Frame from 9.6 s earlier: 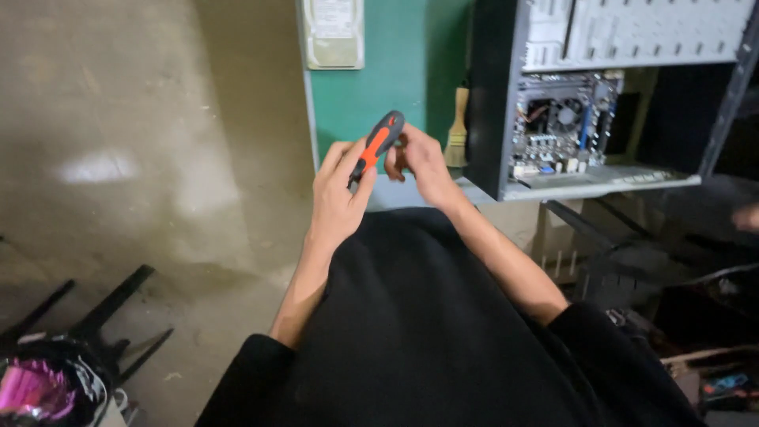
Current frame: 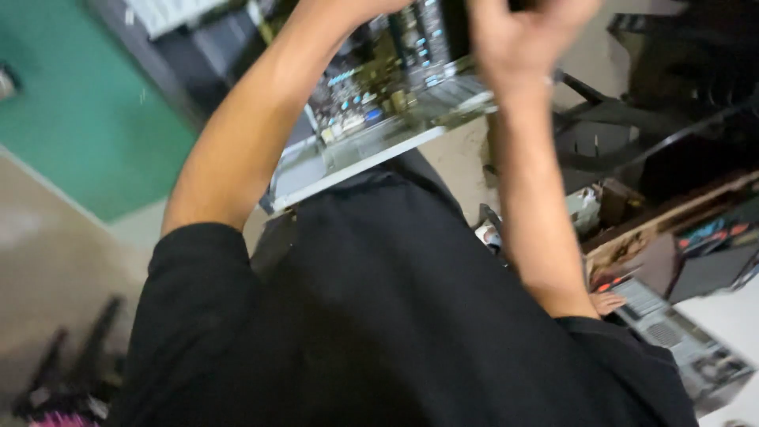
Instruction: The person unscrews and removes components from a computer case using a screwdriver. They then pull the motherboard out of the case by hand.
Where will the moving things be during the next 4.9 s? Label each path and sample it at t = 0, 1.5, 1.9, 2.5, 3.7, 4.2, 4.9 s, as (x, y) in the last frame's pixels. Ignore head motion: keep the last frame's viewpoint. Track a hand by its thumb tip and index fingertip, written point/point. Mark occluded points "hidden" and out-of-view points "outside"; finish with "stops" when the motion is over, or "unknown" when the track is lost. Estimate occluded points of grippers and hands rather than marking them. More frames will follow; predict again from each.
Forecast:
orange and black screwdriver: hidden hidden hidden outside outside outside (57, 33)

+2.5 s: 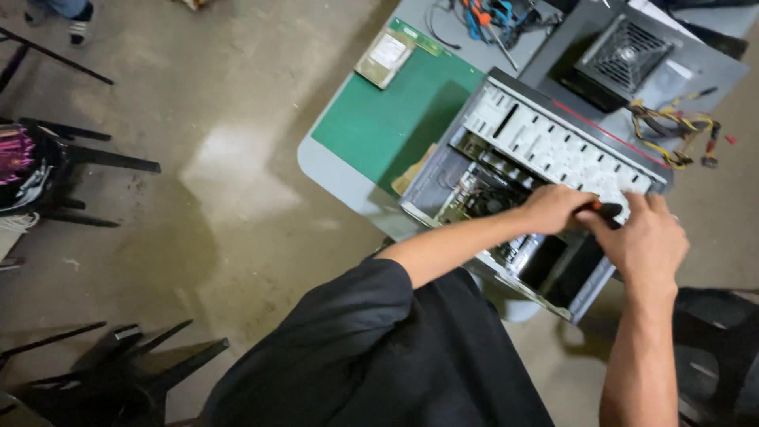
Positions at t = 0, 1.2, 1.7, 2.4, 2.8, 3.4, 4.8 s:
orange and black screwdriver: (596, 209) (607, 226) (591, 201) (463, 174) (445, 173) (453, 177) (453, 180)
left hand: (581, 216)/(589, 213) (603, 232)/(613, 218) (596, 219)/(599, 195) (482, 188)/(470, 172) (463, 184)/(452, 167) (469, 188)/(459, 174) (468, 194)/(461, 177)
right hand: (591, 209)/(621, 200) (610, 265)/(632, 237) (573, 249)/(566, 237) (552, 239)/(556, 239) (544, 242)/(554, 234) (555, 237)/(560, 238) (549, 239)/(559, 236)

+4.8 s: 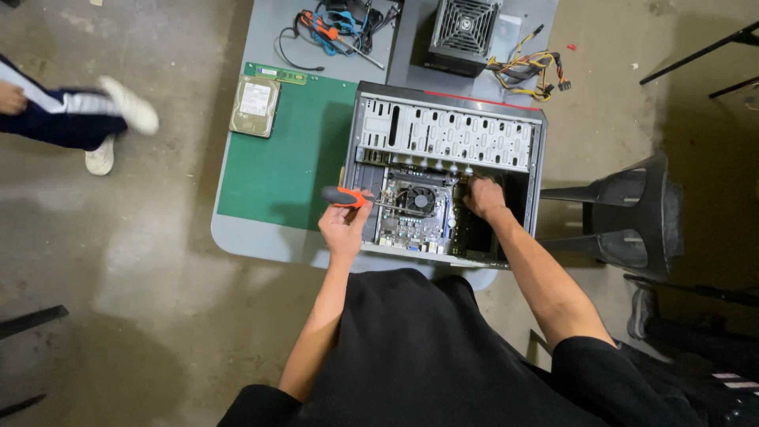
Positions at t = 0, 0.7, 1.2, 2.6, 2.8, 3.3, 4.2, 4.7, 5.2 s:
right hand: (465, 200)/(471, 194) (466, 199)/(471, 195) (466, 203)/(473, 197) (468, 210)/(475, 203) (466, 203)/(477, 197) (463, 202)/(473, 199) (465, 205)/(472, 202) (467, 204)/(473, 197) (465, 210)/(461, 211)

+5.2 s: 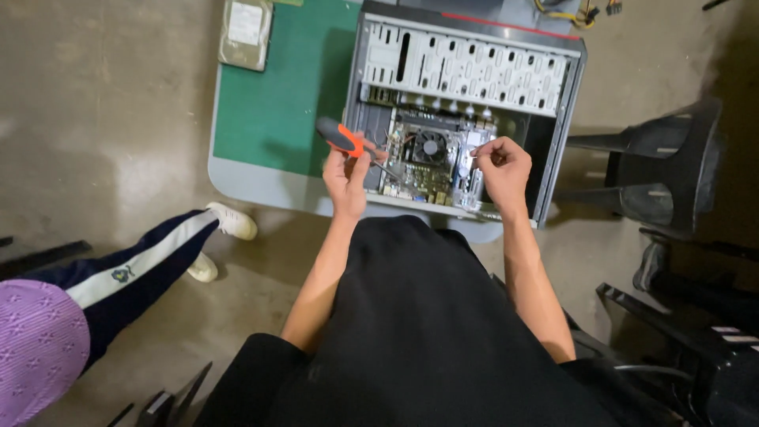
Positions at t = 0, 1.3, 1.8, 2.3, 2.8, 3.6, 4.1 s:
orange and black screwdriver: (352, 144) (257, 165) (262, 168) (278, 154) (412, 155) (509, 210) (541, 265)
small metal screw: (474, 153) hidden (274, 11) (274, 11) (274, 11) hidden hidden
left hand: (366, 153)/(363, 136) (259, 161)/(285, 165) (275, 171)/(274, 152) (286, 167)/(287, 146) (398, 167)/(398, 159) (448, 184)/(454, 187) (491, 209)/(491, 216)

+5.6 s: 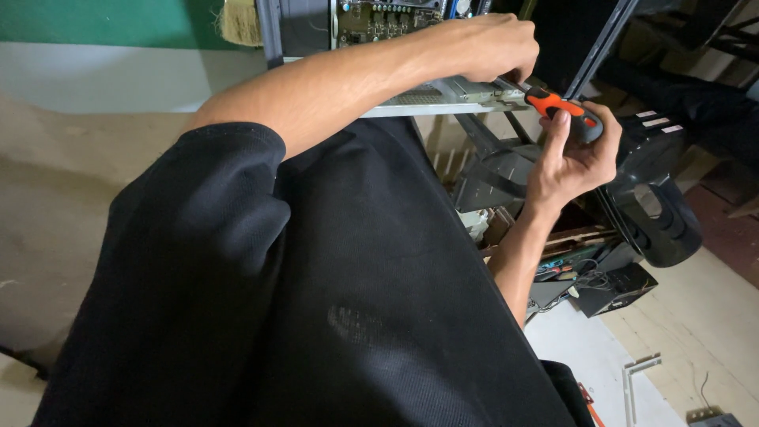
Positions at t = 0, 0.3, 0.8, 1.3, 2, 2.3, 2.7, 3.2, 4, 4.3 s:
left hand: (498, 65)/(515, 81) (502, 68)/(508, 84) (500, 67)/(511, 83) (500, 67)/(519, 81) (515, 79)/(546, 96) (519, 95)/(535, 98) (533, 111)/(550, 109) (519, 126)/(530, 118) (548, 133)/(572, 119) (535, 111)/(555, 109)
right hand: (567, 110)/(584, 107) (567, 109)/(585, 105) (567, 112)/(585, 109) (572, 110)/(591, 113) (563, 117)/(589, 105) (559, 130)/(578, 100) (569, 135)/(590, 130) (553, 132)/(585, 107) (570, 123)/(592, 109) (566, 128)/(588, 96)

